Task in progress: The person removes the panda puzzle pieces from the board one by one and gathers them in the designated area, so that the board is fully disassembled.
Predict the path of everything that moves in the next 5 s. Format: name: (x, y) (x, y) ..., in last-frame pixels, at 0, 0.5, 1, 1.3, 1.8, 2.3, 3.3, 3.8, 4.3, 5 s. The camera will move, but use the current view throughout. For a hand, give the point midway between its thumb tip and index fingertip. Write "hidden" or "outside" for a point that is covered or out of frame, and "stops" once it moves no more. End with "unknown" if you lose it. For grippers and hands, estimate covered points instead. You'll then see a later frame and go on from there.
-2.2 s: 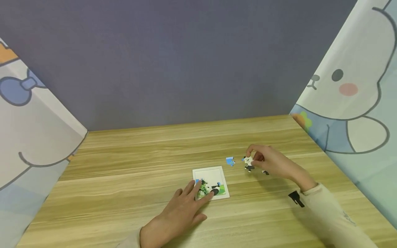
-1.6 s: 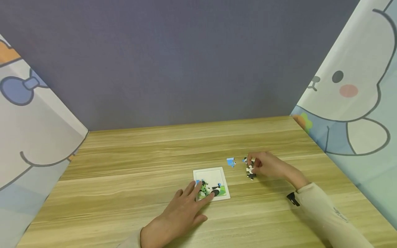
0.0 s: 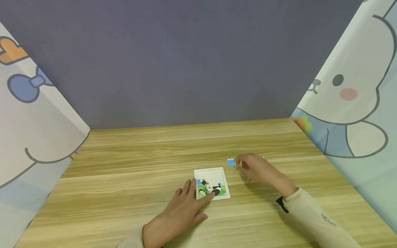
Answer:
blue, green and black puzzle piece: (202, 183) (202, 183) (202, 182) (202, 182) (202, 182) (202, 181) (207, 172) (222, 168) (231, 170) (234, 174)
right hand: (239, 170) (211, 176) (202, 186) (201, 188) (201, 188) (201, 185) (207, 174) (224, 169) (234, 171) (235, 172)

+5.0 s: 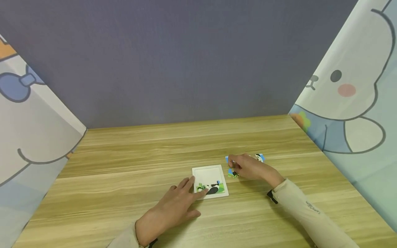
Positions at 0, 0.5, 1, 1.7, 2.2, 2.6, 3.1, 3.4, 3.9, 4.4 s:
green corner puzzle piece with blue tab: (220, 187) (220, 187) (220, 187) (219, 188) (219, 188) (219, 187) (218, 188) (221, 187) (240, 182) (248, 179)
right hand: (234, 171) (228, 175) (217, 190) (215, 190) (216, 192) (217, 193) (216, 192) (220, 191) (241, 183) (250, 181)

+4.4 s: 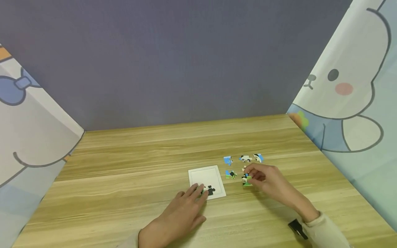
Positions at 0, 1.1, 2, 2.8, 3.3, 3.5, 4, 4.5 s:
green corner puzzle piece with blue tab: (246, 180) (262, 176) (273, 182) stops
left hand: (206, 210) (206, 210) (205, 207) (203, 203) (203, 203) (202, 204) (197, 205) (192, 206)
right hand: (248, 182) (265, 176) (274, 185) (266, 179) (217, 182) (207, 191) stops

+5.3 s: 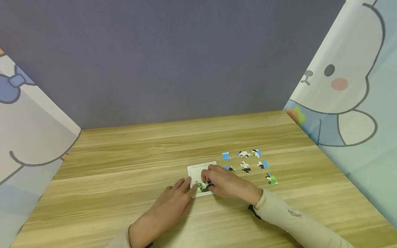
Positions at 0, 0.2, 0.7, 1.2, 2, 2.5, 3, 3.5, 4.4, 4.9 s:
black, white and green edge puzzle piece: (207, 187) (207, 187) (206, 186) (210, 180) (234, 172) (243, 171) (249, 182) stops
right hand: (207, 190) (207, 189) (206, 188) (212, 182) (238, 174) (246, 173) (250, 184) (251, 183) (244, 172) (221, 172)

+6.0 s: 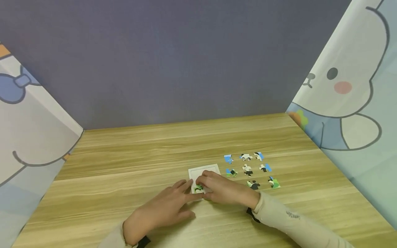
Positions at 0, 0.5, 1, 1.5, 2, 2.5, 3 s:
green bamboo corner puzzle piece: (199, 189) (199, 189) (199, 191) (202, 189) (222, 181) (231, 181) (234, 185)
right hand: (199, 195) (199, 194) (198, 193) (202, 189) (223, 178) (232, 180) (236, 185)

